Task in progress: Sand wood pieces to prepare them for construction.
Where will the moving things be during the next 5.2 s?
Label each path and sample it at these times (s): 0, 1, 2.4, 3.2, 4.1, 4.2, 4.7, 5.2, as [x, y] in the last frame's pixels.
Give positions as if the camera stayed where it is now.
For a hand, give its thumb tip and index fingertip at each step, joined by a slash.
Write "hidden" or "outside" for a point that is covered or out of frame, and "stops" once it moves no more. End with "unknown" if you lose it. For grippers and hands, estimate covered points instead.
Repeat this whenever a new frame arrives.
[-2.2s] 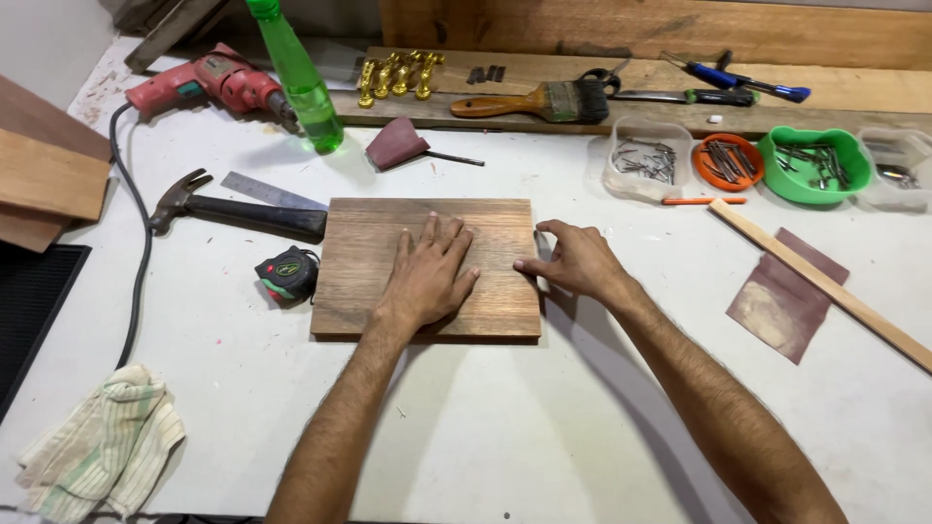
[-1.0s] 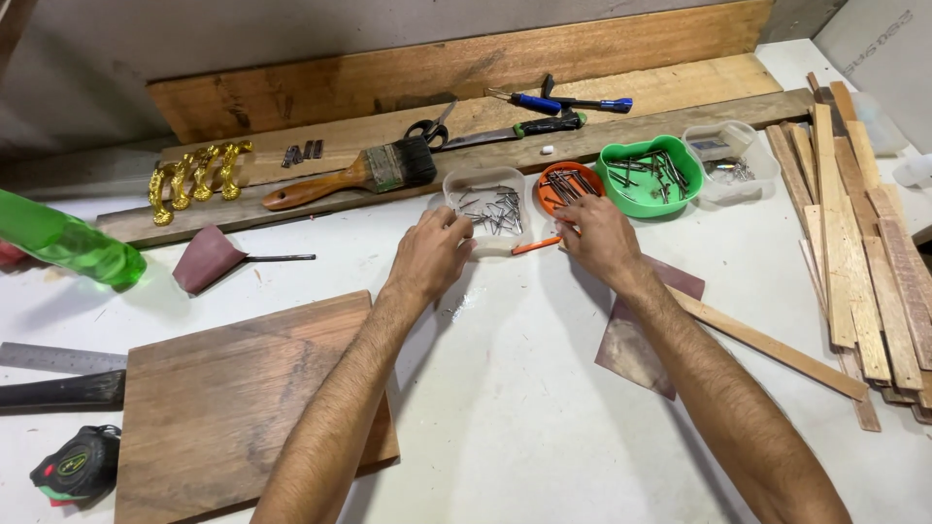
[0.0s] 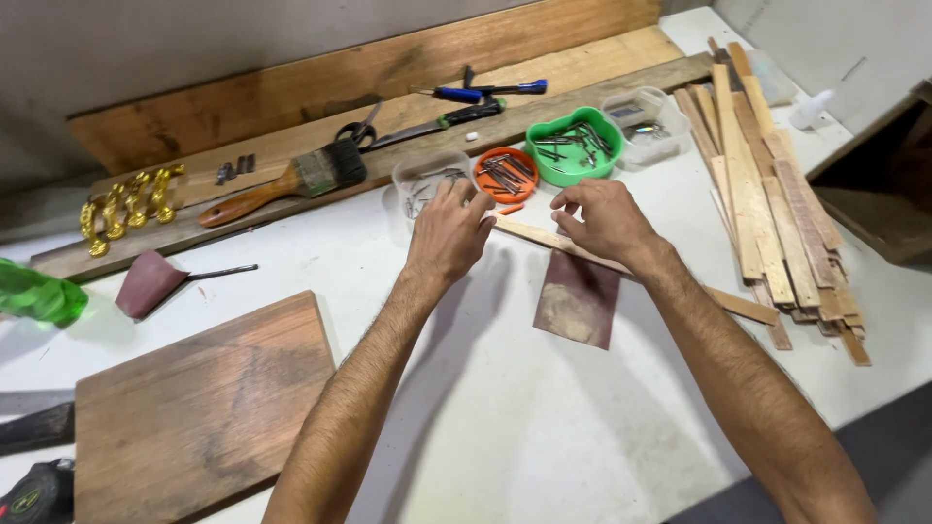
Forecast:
long pale wood strip: [629, 268] [586, 255] [423, 318] [419, 329] [422, 335] [421, 330] [421, 334] [399, 332]
left hand: [496, 221]/[486, 209] [549, 254]/[557, 248] [424, 311]/[409, 290] [427, 320]/[404, 302] [411, 304]/[397, 287] [412, 298]/[398, 281] [414, 290]/[399, 274] [551, 277]/[537, 257]
right hand: [562, 216]/[557, 208] [646, 293]/[644, 271] [435, 338]/[439, 312] [423, 321]/[428, 297] [428, 323]/[417, 289] [428, 319]/[417, 285] [446, 312]/[432, 279] [588, 284]/[594, 251]

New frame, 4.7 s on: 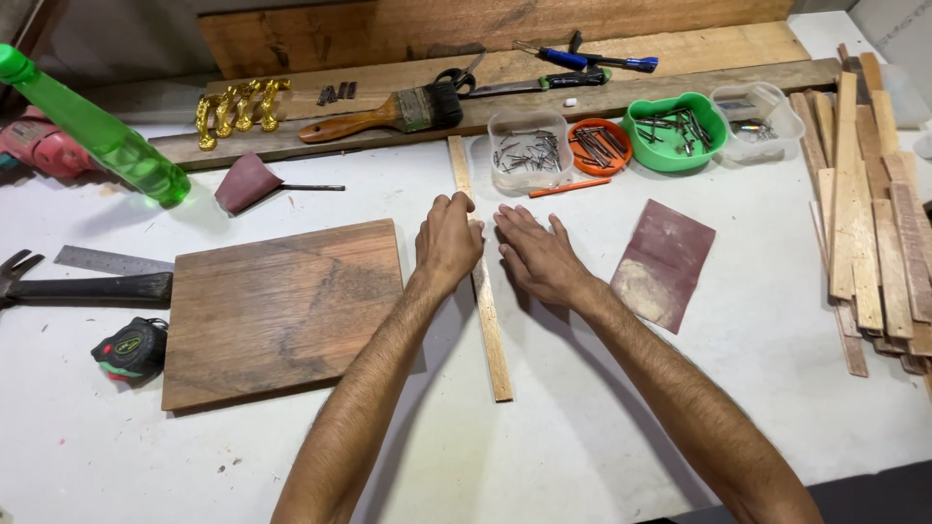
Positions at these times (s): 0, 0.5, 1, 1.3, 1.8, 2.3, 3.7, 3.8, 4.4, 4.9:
long pale wood strip: [479, 268] [455, 261] stops
maroon sandpaper sheet: [663, 265] [651, 255] [655, 251] [660, 222] [571, 208] [446, 211] [432, 251] [434, 250] [442, 275] [444, 269]
left hand: [478, 226]/[466, 208] [616, 233]/[605, 213] [621, 245]/[596, 225] [607, 216]/[589, 212] [512, 177]/[523, 165] [419, 172]/[433, 160] [440, 201]/[412, 202] [437, 199]/[414, 202] [439, 260]/[423, 248] [445, 281]/[437, 246]
right hand: [506, 252]/[497, 219] [650, 248]/[661, 218] [664, 252]/[683, 224] [677, 222]/[690, 218] [587, 221]/[600, 203] [492, 213]/[498, 200] [457, 208]/[456, 201] [456, 207]/[455, 201] [466, 265]/[462, 229] [478, 296]/[455, 265]

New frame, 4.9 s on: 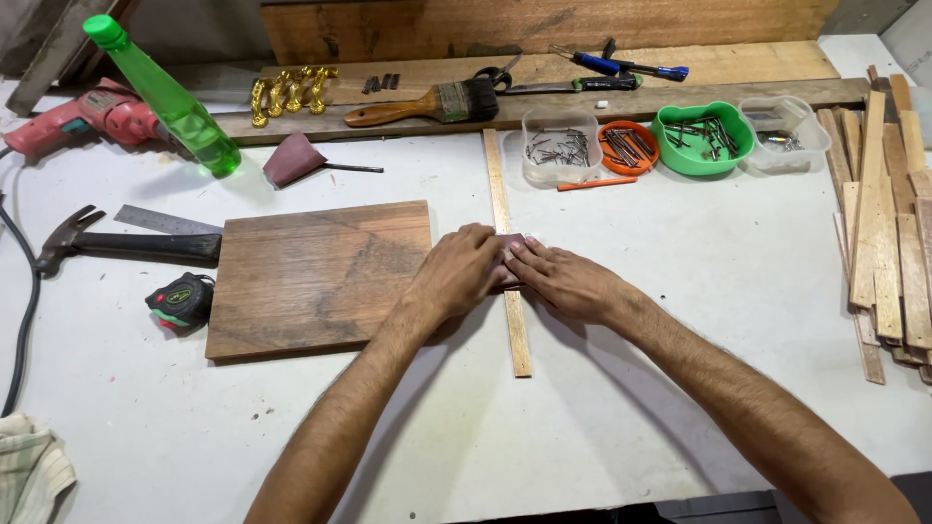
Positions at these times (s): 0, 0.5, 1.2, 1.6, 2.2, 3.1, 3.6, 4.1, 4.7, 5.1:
maroon sandpaper sheet: [508, 258] [506, 249] [499, 200] [504, 217] [504, 244] [508, 230] [512, 255] [504, 201] [513, 286] [504, 219]
left hand: [500, 273]/[495, 239] [485, 269]/[497, 241] [481, 217]/[491, 191] [482, 232]/[495, 206] [483, 264]/[495, 236] [486, 248]/[500, 219] [494, 277]/[504, 246] [481, 216]/[498, 192] [493, 309]/[502, 274] [481, 241]/[497, 214]
right hand: [530, 290]/[509, 259] [532, 277]/[514, 245] [524, 223]/[508, 193] [523, 240]/[512, 214] [516, 268]/[509, 230] [520, 256]/[512, 221] [531, 286]/[517, 245] [522, 221]/[508, 191] [532, 316]/[519, 277] [525, 240]/[510, 209]

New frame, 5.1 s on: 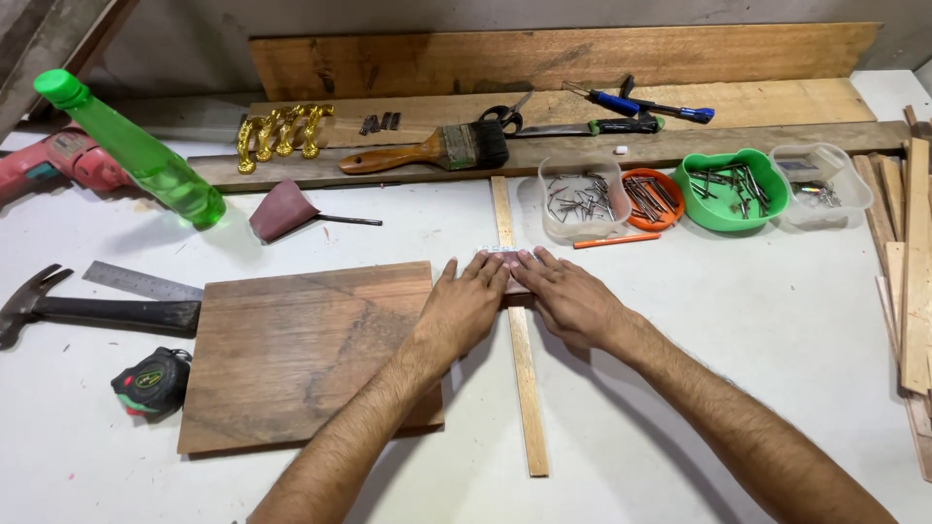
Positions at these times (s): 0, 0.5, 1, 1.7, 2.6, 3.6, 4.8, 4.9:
maroon sandpaper sheet: [511, 272] [510, 277] [523, 428] [512, 245] [524, 366] [523, 359] [655, 275] [700, 284]
left hand: [485, 297]/[502, 265] [486, 279]/[502, 249] [502, 383]/[507, 344] [490, 274]/[503, 242] [501, 364]/[509, 323] [495, 349]/[504, 310] [532, 271]/[559, 247] [560, 276]/[586, 254]
right hand: [535, 298]/[517, 262] [538, 286]/[516, 249] [557, 391]/[524, 343] [536, 276]/[518, 240] [554, 363]/[527, 319] [548, 347]/[526, 314] [607, 277]/[578, 246] [638, 280]/[609, 251]

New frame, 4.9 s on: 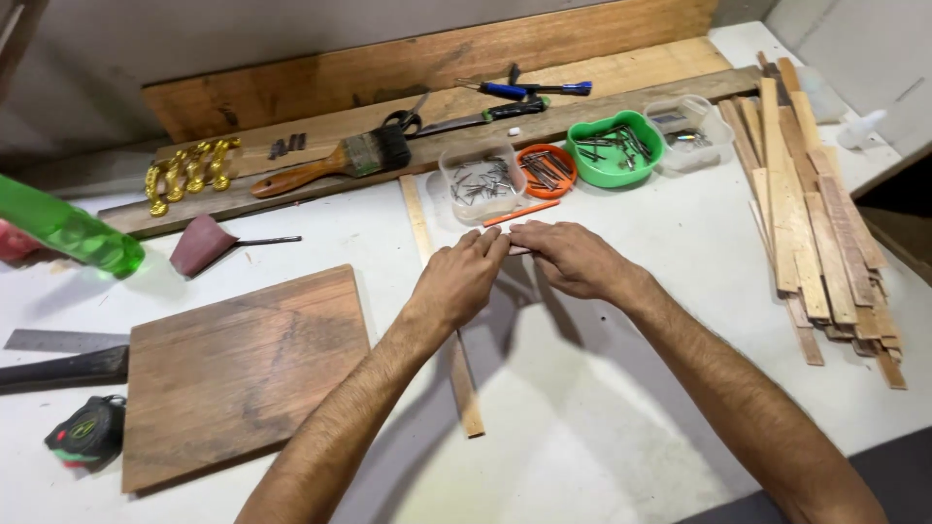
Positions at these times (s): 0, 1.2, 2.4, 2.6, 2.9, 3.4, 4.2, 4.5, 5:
long pale wood strip: [440, 300] [440, 300] [489, 272] [484, 274] [469, 276] [465, 283] [517, 301] stops
maroon sandpaper sheet: [514, 247] [582, 225] stops
left hand: [473, 266]/[494, 241] [428, 292]/[437, 262] [426, 284]/[424, 277] [421, 298]/[414, 282] [415, 309]/[397, 296] [403, 314]/[388, 299] [500, 343]/[477, 314] [508, 354]/[480, 311] [465, 359]/[485, 311]
right hand: [542, 255]/[511, 234] [458, 288]/[477, 284] [504, 293]/[505, 281] [499, 286]/[499, 277] [492, 285]/[481, 272] [517, 288]/[507, 273] [572, 340]/[579, 282] [519, 362]/[529, 295] [541, 341]/[537, 296]

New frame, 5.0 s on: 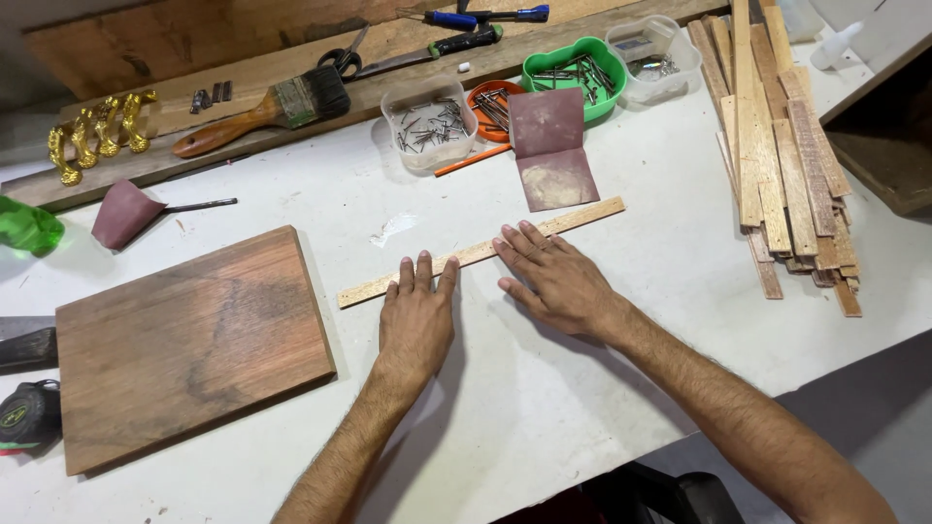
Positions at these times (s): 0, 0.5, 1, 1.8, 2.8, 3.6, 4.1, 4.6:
long pale wood strip: [484, 252] [487, 230] [339, 231] [266, 263] [195, 269] stops
short reddish wood strip: [811, 166] [811, 166] [811, 166] [811, 166] [811, 166] [811, 166] [798, 171] [799, 221]
left hand: [428, 310]/[448, 259] [429, 264]/[435, 253] [217, 291]/[230, 279] [109, 326]/[116, 312] [358, 197]/[345, 186] [676, 182]/[675, 164] [702, 238]/[727, 195] [694, 238]/[716, 200]
right hand: [504, 287]/[500, 240] [555, 243]/[534, 226] [364, 250]/[353, 245] [242, 279]/[238, 270] [492, 203]/[489, 190] [756, 198]/[759, 184] [730, 252]/[788, 198] [799, 232]/[792, 245]

